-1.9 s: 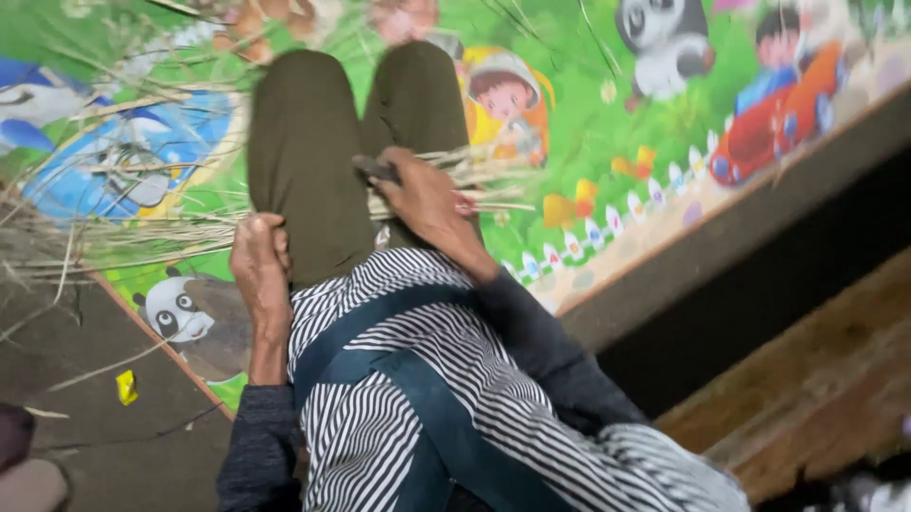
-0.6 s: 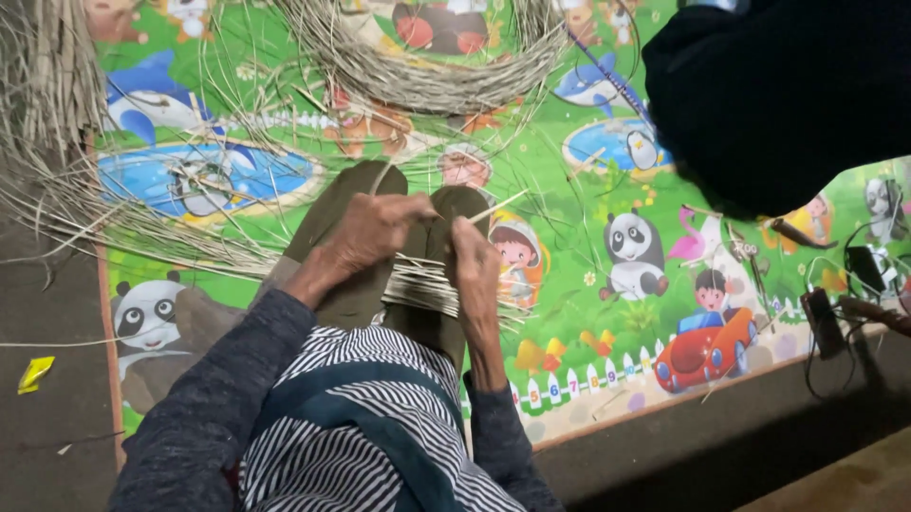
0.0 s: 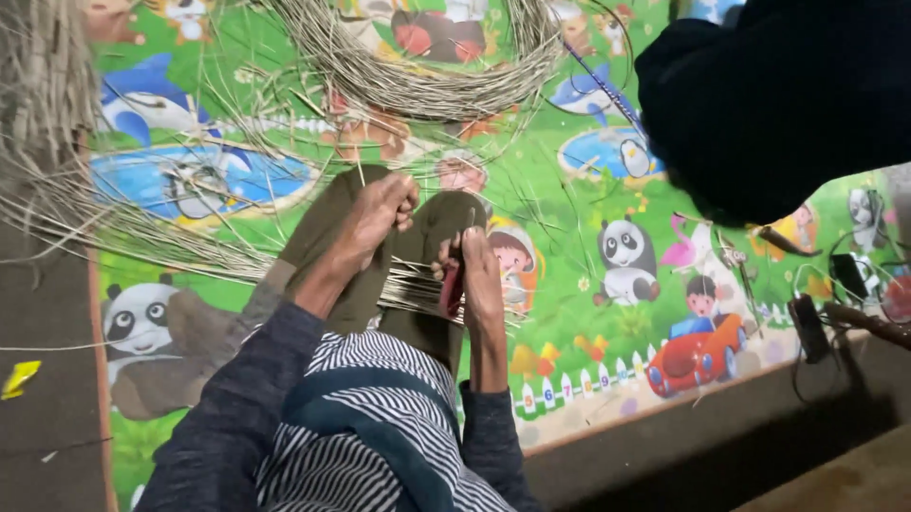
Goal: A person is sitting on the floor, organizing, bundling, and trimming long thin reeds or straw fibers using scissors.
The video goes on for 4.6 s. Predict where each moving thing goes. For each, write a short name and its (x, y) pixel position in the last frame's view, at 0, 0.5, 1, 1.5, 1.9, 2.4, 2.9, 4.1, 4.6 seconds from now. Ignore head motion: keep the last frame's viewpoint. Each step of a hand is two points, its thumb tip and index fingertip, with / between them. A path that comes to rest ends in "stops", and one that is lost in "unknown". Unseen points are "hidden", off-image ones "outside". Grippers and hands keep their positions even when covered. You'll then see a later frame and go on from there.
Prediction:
pink-handled scissors: (455, 273) (456, 283) (474, 252) (453, 304) (557, 254) (549, 289) (432, 251) (598, 275) (399, 268)
thin pale reed strand: (367, 185) (458, 223) (465, 227) (384, 192) (420, 179) (436, 178) (403, 174) (367, 189) (378, 192)
left hand: (408, 179)/(416, 202) (458, 227)/(455, 229) (456, 230)/(457, 227) (330, 133)/(325, 114) (311, 180)/(312, 153) (385, 149)/(393, 150) (414, 166)/(437, 156) (144, 133)/(157, 139) (355, 165)/(376, 184)
right hand: (472, 230)/(458, 244) (469, 219)/(452, 249) (479, 230)/(463, 248) (464, 238)/(446, 226) (589, 228)/(596, 212) (566, 280)/(553, 279) (454, 189)/(434, 211) (617, 238)/(604, 241) (416, 199)/(387, 228)

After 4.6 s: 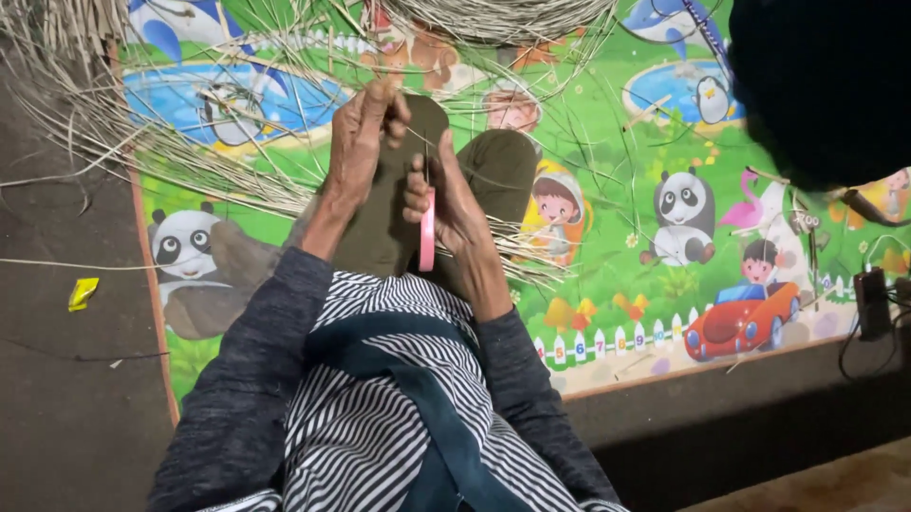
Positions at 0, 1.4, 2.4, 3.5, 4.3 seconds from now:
pink-handled scissors: (427, 213) (453, 187) (456, 216) (428, 225) (453, 217)
thin pale reed strand: (407, 125) (438, 149) (397, 138) (414, 147) (426, 141)
left hand: (381, 93)/(405, 115) (429, 177)/(440, 183) (294, 91)/(302, 105) (403, 123)/(400, 159) (390, 144)/(383, 155)
right hand: (450, 135)/(416, 168) (470, 137)/(461, 142) (483, 163)/(475, 166) (429, 151)/(402, 180) (478, 152)/(460, 177)

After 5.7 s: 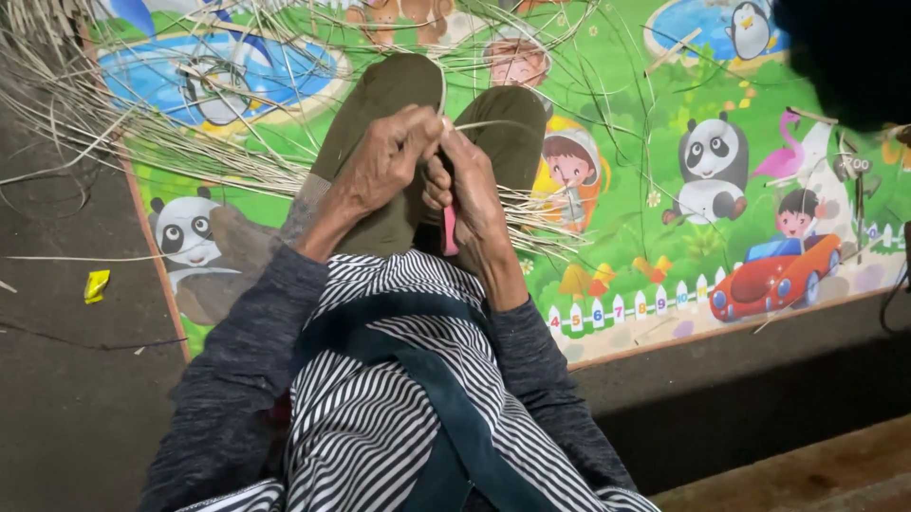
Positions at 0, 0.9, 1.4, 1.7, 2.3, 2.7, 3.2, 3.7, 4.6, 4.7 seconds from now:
pink-handled scissors: (447, 202) (449, 171) (428, 155) (428, 162) (429, 160) (456, 195) (539, 229) (444, 222) (507, 185) (550, 181)
thin pale reed strand: (444, 122) (433, 129) (434, 127) (437, 132) (429, 135) (416, 140) (388, 112) (400, 84) (410, 99) (389, 82)
left hand: (439, 122)/(425, 157) (429, 145)/(440, 140) (417, 168)/(418, 177) (415, 172)/(416, 179) (415, 159)/(418, 155) (374, 131)/(375, 131) (219, 77)/(228, 82) (353, 83)/(358, 84) (319, 112)/(330, 99) (193, 85)/(210, 58)
right hand: (450, 124)/(435, 148) (449, 132)/(439, 158) (428, 146)/(420, 159) (433, 151)/(428, 156) (431, 148)/(421, 162) (455, 146)/(451, 163) (558, 159)/(544, 161) (441, 145)/(426, 172) (525, 103)/(499, 126) (578, 104)/(555, 121)

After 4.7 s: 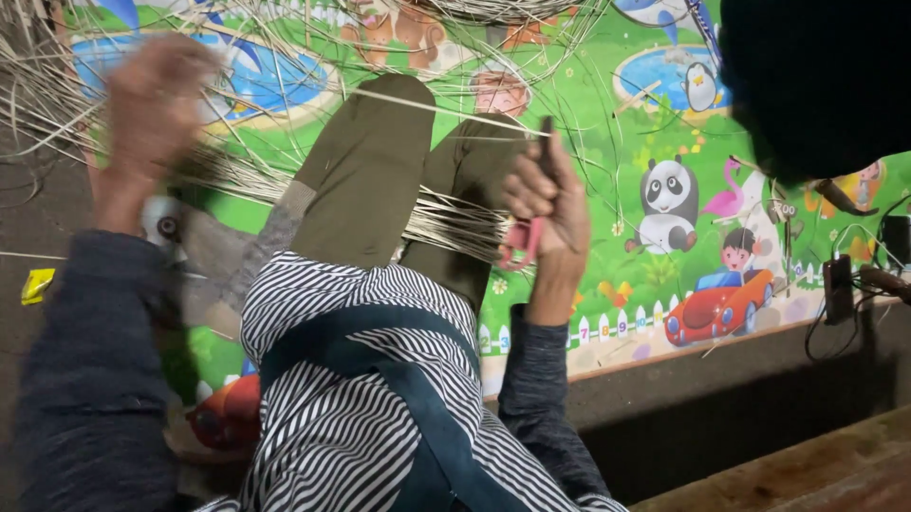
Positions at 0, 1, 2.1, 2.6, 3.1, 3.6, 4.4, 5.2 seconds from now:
pink-handled scissors: (532, 206) (641, 189) (529, 116) (503, 174) (557, 238) (572, 251) (564, 133) (549, 107)
thin pale reed strand: (384, 100) (405, 100) (444, 76) (465, 147) (487, 219) hidden hidden hidden
left hand: (171, 78)/(194, 53) (73, 30)/(85, 23) (390, 65)/(377, 63) (346, 129)/(337, 130) (337, 181)/(334, 187) (313, 190)/(316, 188) (472, 97)/(474, 56) (491, 13)/(494, 22)
right hand: (561, 139)/(541, 152) (594, 162)/(600, 161) (523, 117)/(527, 98) (498, 176)/(505, 153) (543, 244)/(547, 231) (556, 253)/(560, 251) (571, 99)/(580, 90) (528, 105)/(562, 87)

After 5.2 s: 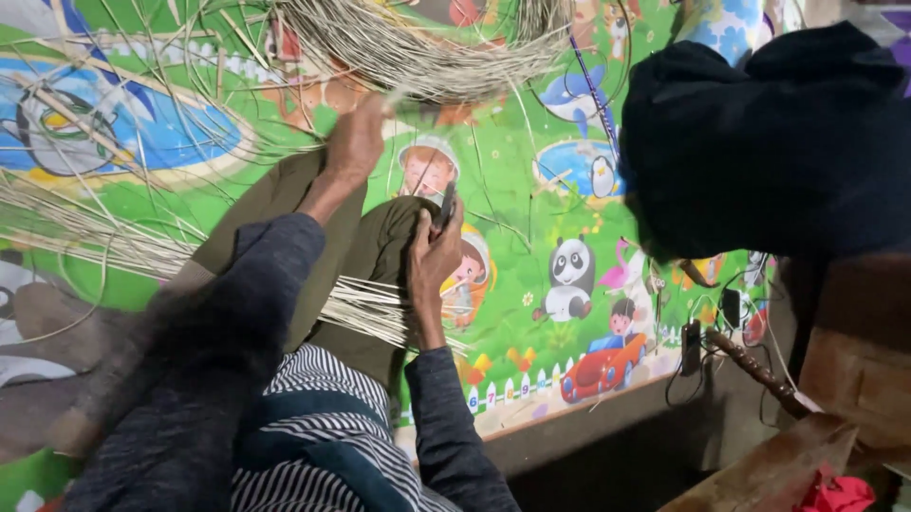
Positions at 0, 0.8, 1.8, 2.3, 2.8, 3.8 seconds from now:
pink-handled scissors: (444, 216) (440, 214) (430, 217) (429, 209) (428, 205) (430, 215)
thin pale reed strand: hidden hidden hidden hidden (467, 34) (403, 153)
left hand: (386, 113)/(390, 119) (429, 99)/(451, 91) unknown
right hand: (422, 213)/(457, 198) (426, 218)/(450, 202) (420, 214)/(430, 209) (422, 212)/(423, 208) (422, 207)/(424, 207) (426, 216)/(428, 214)

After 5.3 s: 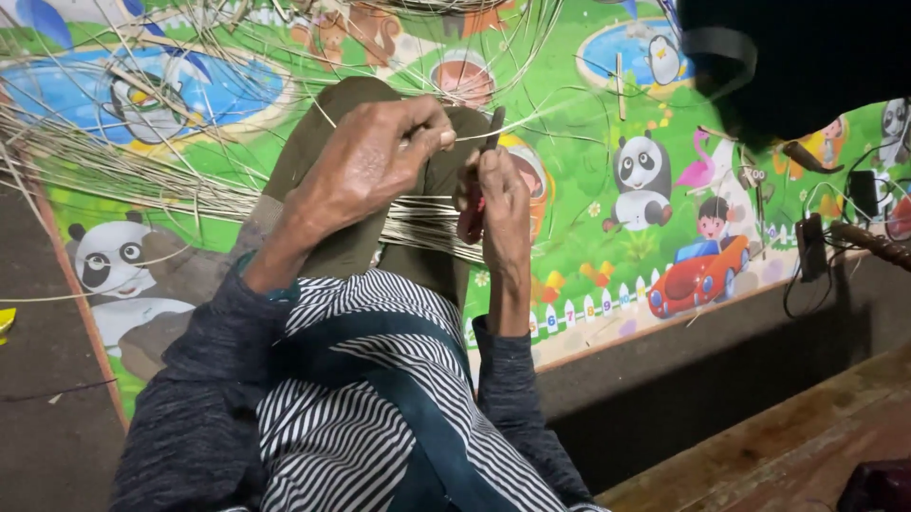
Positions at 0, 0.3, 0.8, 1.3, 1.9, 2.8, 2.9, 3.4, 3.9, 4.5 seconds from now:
pink-handled scissors: (481, 178) (481, 180) (489, 170) (481, 149) (475, 152) (467, 157) (466, 159) (478, 157) (455, 152) (466, 144)
thin pale reed strand: (473, 137) (466, 143) (447, 151) (452, 139) (452, 134) (441, 137) stops
left hand: (444, 136)/(436, 150) (435, 144)/(422, 162) (400, 147)/(396, 152) (431, 150)/(431, 156) (428, 143)/(427, 150) (403, 151)/(408, 146) (390, 157)/(402, 152) (398, 150)/(402, 144) (428, 154)/(431, 137) (409, 148)/(403, 146)
right hand: (488, 156)/(470, 169) (495, 144)/(468, 164) (508, 129)/(481, 154) (490, 124)/(469, 154) (484, 126)/(464, 156) (478, 137)/(454, 169) (473, 137)/(455, 170) (490, 126)/(467, 157) (459, 135)/(441, 162) (465, 137)/(450, 160)

